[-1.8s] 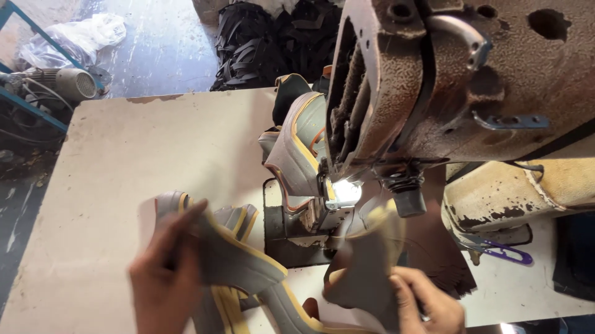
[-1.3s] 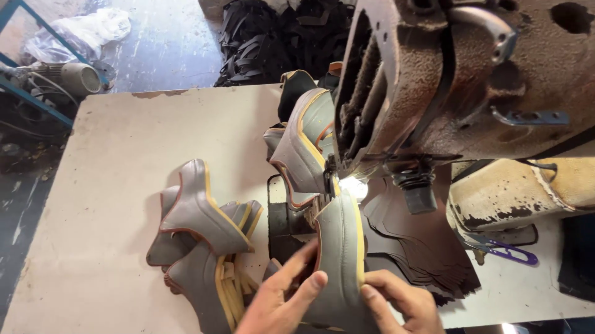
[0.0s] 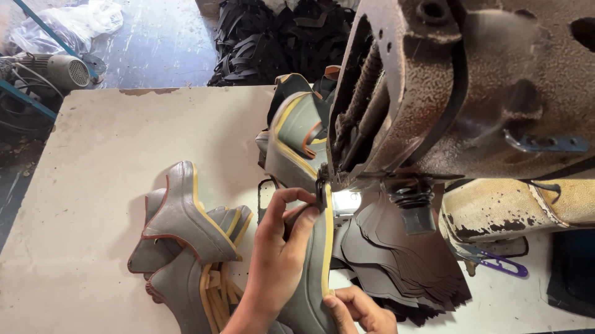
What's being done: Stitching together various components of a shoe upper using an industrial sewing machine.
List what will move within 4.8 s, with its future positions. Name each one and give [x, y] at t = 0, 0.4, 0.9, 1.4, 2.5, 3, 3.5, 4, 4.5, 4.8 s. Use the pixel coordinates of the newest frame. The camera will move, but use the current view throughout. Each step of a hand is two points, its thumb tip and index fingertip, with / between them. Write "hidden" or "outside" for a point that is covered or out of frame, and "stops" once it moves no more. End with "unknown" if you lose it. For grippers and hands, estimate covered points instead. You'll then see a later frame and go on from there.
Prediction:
grey shoe upper with yellow trim: [311, 269] [310, 244] [299, 201] [301, 180] [300, 186] [300, 186] [300, 186] [300, 186] hidden hidden
grey shoe upper with yellow trim: [280, 325] [280, 325] [280, 325] [280, 325] [289, 310] [302, 274] [316, 278] [311, 273] [309, 234] [301, 197]
left hand: [314, 217]/[313, 203] [321, 264]/[311, 208] [305, 213]/[284, 172] [318, 222]/[314, 201] outside [286, 286]/[293, 275] [309, 255]/[315, 214] [308, 224]/[313, 198] [317, 255]/[311, 205] [306, 215]/[291, 169]
right hand: [329, 301]/[327, 306] [345, 263]/[339, 263] [339, 256]/[331, 250] [335, 245]/[324, 241] [424, 246]/[415, 239] [332, 293]/[322, 285] [327, 328]/[324, 306] [326, 306]/[321, 303] [348, 255]/[339, 253] [345, 258]/[336, 255]

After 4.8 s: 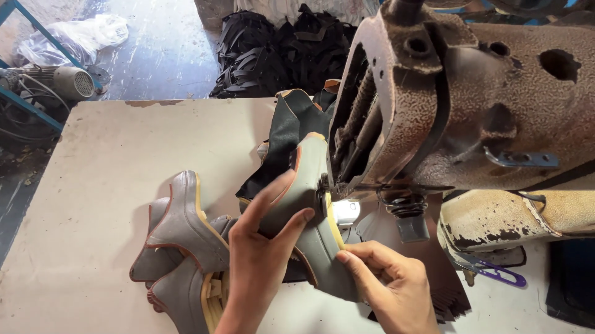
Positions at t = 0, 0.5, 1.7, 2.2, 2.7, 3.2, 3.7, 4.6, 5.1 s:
grey shoe upper with yellow trim: [305, 204] [300, 171] [276, 137] stops
grey shoe upper with yellow trim: [186, 227] [186, 227] [257, 252] [303, 297] [311, 300] [318, 289] [308, 284] [304, 202] [308, 183]
left hand: [309, 221]/[296, 177] [319, 243]/[317, 223] [239, 283]/[241, 249] [291, 270]/[306, 239] [311, 264]/[331, 243] [321, 244]/[325, 230] [313, 226]/[310, 213] [309, 205]/[289, 164] [320, 221]/[318, 202]
right hand: [346, 263]/[338, 260] [333, 263]/[325, 268] [376, 277]/[371, 263] [338, 325]/[331, 323] outside/[330, 320] [328, 315]/[327, 304] [330, 310]/[329, 310] [335, 265]/[330, 257] [352, 244]/[336, 238]

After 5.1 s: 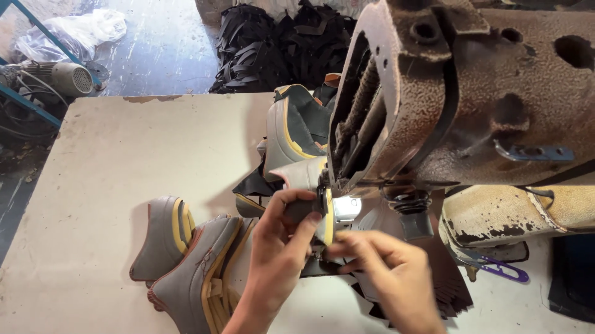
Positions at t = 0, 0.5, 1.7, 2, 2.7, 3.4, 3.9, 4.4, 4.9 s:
grey shoe upper with yellow trim: [188, 276] [188, 276] [245, 245] [193, 249] [301, 286] [305, 286] [308, 243] [300, 188] [305, 164]
dark brown lining piece: hidden [396, 245] [354, 266] [356, 266] hidden hidden hidden hidden hidden
left hand: [318, 220]/[315, 200] [305, 222]/[294, 180] [247, 259]/[225, 239] [182, 249]/[166, 230] [290, 268]/[304, 244] [304, 246]/[308, 212] [319, 270]/[308, 211] [312, 231]/[296, 185] [314, 213]/[313, 196]
right hand: [351, 243]/[335, 237] [433, 223]/[437, 216] [377, 277]/[373, 267] [378, 275]/[374, 268] [341, 319]/[332, 308] [324, 320]/[324, 324] [347, 263]/[339, 266] [341, 273]/[333, 268] [363, 236]/[350, 230]

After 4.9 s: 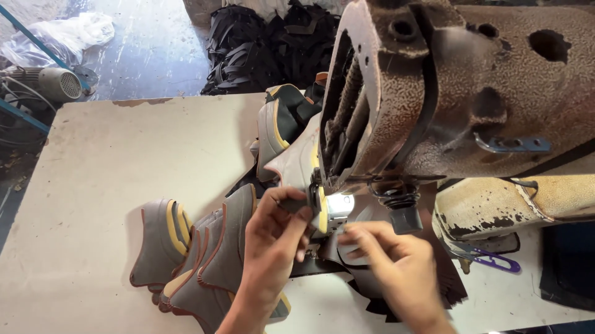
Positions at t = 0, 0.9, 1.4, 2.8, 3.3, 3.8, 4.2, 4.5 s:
grey shoe upper with yellow trim: [228, 246] [215, 268] [294, 271] [302, 249] [293, 205] [297, 184] [291, 169] [290, 178]
left hand: [308, 215]/[306, 198] [209, 256]/[176, 263] [292, 279]/[293, 274] [310, 275]/[306, 212] [296, 215]/[277, 172] [306, 235]/[305, 210] [308, 204]/[302, 188] [281, 220]/[273, 184]
right hand: [356, 237]/[344, 231] [431, 252]/[431, 238] [322, 299]/[312, 289] [337, 276]/[326, 271] [333, 265]/[326, 256] [327, 253]/[316, 252] [414, 220]/[414, 203] [428, 225]/[431, 215]

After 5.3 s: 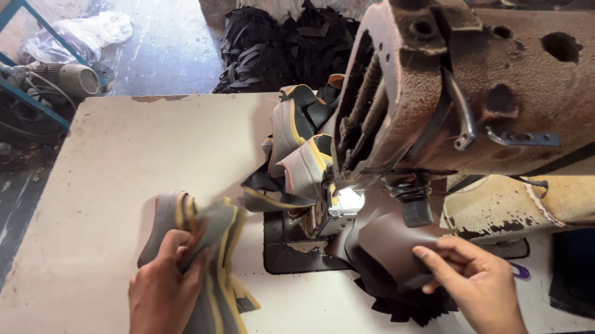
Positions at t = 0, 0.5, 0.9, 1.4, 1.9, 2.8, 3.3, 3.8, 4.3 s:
grey shoe upper with yellow trim: [209, 260] [286, 281] [304, 283] [326, 283] [314, 277] [318, 231] [307, 192] [307, 158] [293, 150]
stack of grey shoe uppers: [223, 269] [227, 250] stops
left hand: [202, 256]/[191, 247] [256, 247]/[266, 233] [284, 265]/[295, 254] [308, 275]/[309, 253] [311, 254]/[319, 213] [328, 260]/[320, 205] [312, 222]/[279, 168] [318, 219]/[315, 196] [310, 199]/[297, 165]
right hand: [423, 261]/[419, 250] [314, 303]/[308, 296] [339, 301]/[324, 291] [356, 305]/[348, 297] [338, 320]/[332, 306] [352, 263]/[343, 261] [348, 256]/[340, 254] [345, 245]/[333, 245] [427, 219]/[432, 214]

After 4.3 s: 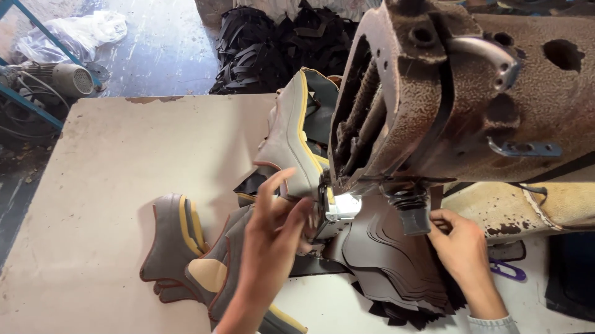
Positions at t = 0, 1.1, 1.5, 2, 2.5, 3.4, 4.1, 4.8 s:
grey shoe upper with orange backing: [232, 269] [293, 297] [318, 287] [311, 292] [301, 310] [306, 295] [304, 287] [297, 290]
small tan oval heel patch: [207, 274] [207, 274] [207, 274] [234, 282] [241, 285] outside [293, 304] [293, 305]
dark brown lining piece: [390, 241] [325, 272] [357, 263] outside outside hidden outside outside
left hand: [309, 206]/[296, 171] [304, 303]/[304, 289] [341, 305]/[343, 297] [234, 294]/[227, 262] [246, 279]/[235, 267] [324, 328]/[326, 323] [275, 331]/[273, 288] [265, 322]/[269, 290]
right hand: [427, 224]/[431, 219] [334, 303]/[325, 316] [384, 290]/[363, 284] [344, 318]/[340, 333] [343, 331]/outside [337, 313]/[318, 328] [333, 288]/[320, 315] [334, 289]/[324, 317]

